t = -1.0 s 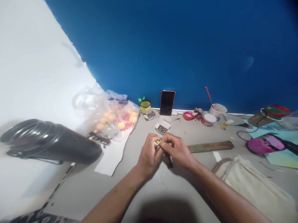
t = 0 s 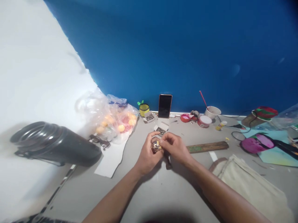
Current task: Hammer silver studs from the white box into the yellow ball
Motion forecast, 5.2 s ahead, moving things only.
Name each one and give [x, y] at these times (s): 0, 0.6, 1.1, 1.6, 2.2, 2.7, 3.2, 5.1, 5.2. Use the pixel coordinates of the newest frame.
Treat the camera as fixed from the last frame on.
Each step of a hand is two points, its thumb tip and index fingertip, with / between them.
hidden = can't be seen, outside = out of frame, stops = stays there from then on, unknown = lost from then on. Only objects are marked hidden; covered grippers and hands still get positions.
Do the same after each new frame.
yellow ball with silver studs: [156, 146] [151, 138] [157, 142] [161, 145] [163, 147] [161, 146] hidden hidden [152, 140]
claw hammer with wooden handle: [196, 149] [194, 150] [202, 144] [203, 146] [203, 146] [205, 148] [205, 149] [213, 156] [214, 157]
left hand: [165, 150]/[159, 134] [155, 141]/[154, 137] [162, 148]/[163, 138] [167, 149]/[167, 140] [167, 153]/[169, 145] [164, 154]/[167, 137] unknown
right hand: [159, 140]/[164, 143] [179, 153]/[179, 150] [186, 140]/[187, 142] [185, 141]/[184, 142] [183, 141]/[184, 143] [183, 141]/[184, 142] [182, 142]/[182, 142] [184, 137]/[184, 136] [185, 135]/[183, 135]

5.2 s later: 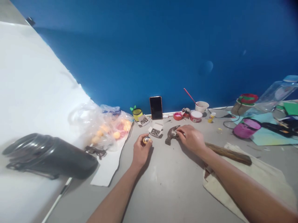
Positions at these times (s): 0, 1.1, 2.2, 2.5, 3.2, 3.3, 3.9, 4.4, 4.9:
yellow ball with silver studs: [147, 141] [145, 139] [144, 140] [150, 143] [156, 146] [156, 145] [155, 148] stops
silver stud: hidden hidden hidden [161, 144] [160, 144] [160, 144] [158, 148] stops
left hand: [152, 140]/[149, 136] [150, 140]/[147, 135] [151, 142]/[146, 137] [157, 146]/[153, 139] [163, 150]/[159, 142] [163, 148]/[159, 141] [162, 152]/[156, 147] [162, 153]/[157, 150] [161, 153]/[157, 151]
right hand: [178, 131]/[177, 132] [155, 132]/[154, 133] [157, 137]/[156, 138] [159, 144]/[161, 144] [160, 145]/[162, 146] [160, 145]/[162, 145] [159, 150]/[160, 149] [159, 152]/[160, 151] [159, 152]/[160, 151]

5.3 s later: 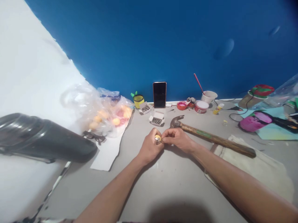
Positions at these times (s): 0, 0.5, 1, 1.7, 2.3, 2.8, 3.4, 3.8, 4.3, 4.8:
yellow ball with silver studs: [157, 139] [158, 139] [157, 138] [158, 139] [155, 137] [156, 137] [153, 131] [153, 134] [153, 134] [156, 132]
claw hammer with wooden handle: [210, 137] [210, 137] [210, 137] [210, 137] [210, 137] [210, 137] [208, 137] [194, 137] [197, 130] [208, 136]
left hand: [164, 143]/[159, 140] [163, 141]/[159, 140] [164, 140]/[159, 139] [165, 141]/[159, 140] [160, 139]/[156, 139] [163, 138]/[158, 137] [159, 136]/[156, 129] [158, 139]/[157, 134] [158, 138]/[159, 135] [159, 136]/[159, 124]
right hand: [162, 141]/[162, 141] [161, 139]/[163, 140] [161, 140]/[162, 140] [163, 142]/[163, 142] [160, 140]/[160, 141] [162, 136]/[161, 137] [179, 127]/[183, 125] [169, 126]/[171, 123] [171, 125]/[174, 126] [177, 123]/[179, 122]

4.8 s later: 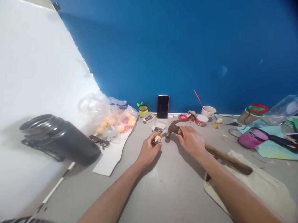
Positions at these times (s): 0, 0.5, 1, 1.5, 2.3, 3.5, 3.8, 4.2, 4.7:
yellow ball with silver studs: [157, 140] [154, 139] [158, 139] [149, 136] [145, 135] [157, 146] [158, 148] [156, 143] [155, 142]
left hand: [161, 145]/[161, 133] [162, 144]/[160, 136] [158, 138]/[162, 135] [149, 130]/[152, 132] [144, 129]/[148, 132] [164, 142]/[160, 145] [163, 142]/[161, 148] [157, 134]/[160, 138] [156, 134]/[156, 138]
right hand: [178, 133]/[180, 133] [178, 135]/[180, 136] [178, 136]/[180, 135] [178, 130]/[178, 131] [159, 130]/[157, 132] [161, 142]/[159, 142] [163, 145]/[160, 146] [164, 141]/[165, 142] [163, 142]/[164, 144]

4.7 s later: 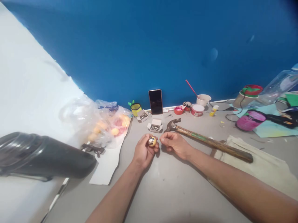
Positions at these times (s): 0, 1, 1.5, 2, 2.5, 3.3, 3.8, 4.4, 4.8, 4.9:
yellow ball with silver studs: [152, 142] [153, 145] [153, 141] [155, 142] [156, 144] [156, 147] stops
silver stud: [161, 141] [157, 146] [162, 139] [161, 141] [158, 144] [158, 148] stops
left hand: [152, 134]/[153, 137] [148, 133]/[157, 144] [161, 146]/[157, 135] [161, 148]/[160, 135] [160, 148]/[158, 143] [158, 149]/[156, 150] stops
right hand: [159, 141]/[162, 143] [156, 148]/[158, 150] [160, 139]/[164, 141] [160, 141]/[163, 143] [158, 146]/[160, 147] [158, 149]/[160, 151] [159, 150]/[161, 154] stops

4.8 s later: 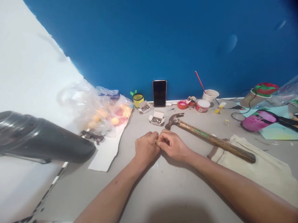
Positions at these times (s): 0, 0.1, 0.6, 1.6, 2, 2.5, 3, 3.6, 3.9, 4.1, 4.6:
yellow ball with silver studs: [156, 142] [156, 142] [155, 140] [153, 135] [153, 133] [150, 133] [148, 131] [150, 127] [150, 127] [149, 128] [147, 129]
claw hammer with wooden handle: [208, 136] [208, 136] [208, 136] [209, 138] [208, 132] [197, 136] [217, 138] [216, 141] stops
left hand: [156, 140]/[156, 143] [156, 140]/[155, 143] [156, 140]/[156, 142] [157, 139]/[155, 132] [156, 138]/[157, 129] [157, 138]/[156, 136] [155, 135]/[154, 125] [151, 126]/[152, 123] [148, 126]/[150, 123] [147, 125]/[150, 124] [145, 125]/[149, 123]
right hand: [159, 143]/[162, 147] [159, 143]/[162, 146] [157, 141]/[160, 145] [179, 126]/[183, 125] [176, 122]/[178, 117] [168, 127]/[169, 126] [183, 121]/[184, 118] [161, 117]/[162, 120] [157, 121]/[156, 120] [156, 121]/[156, 120] [154, 117]/[156, 118]

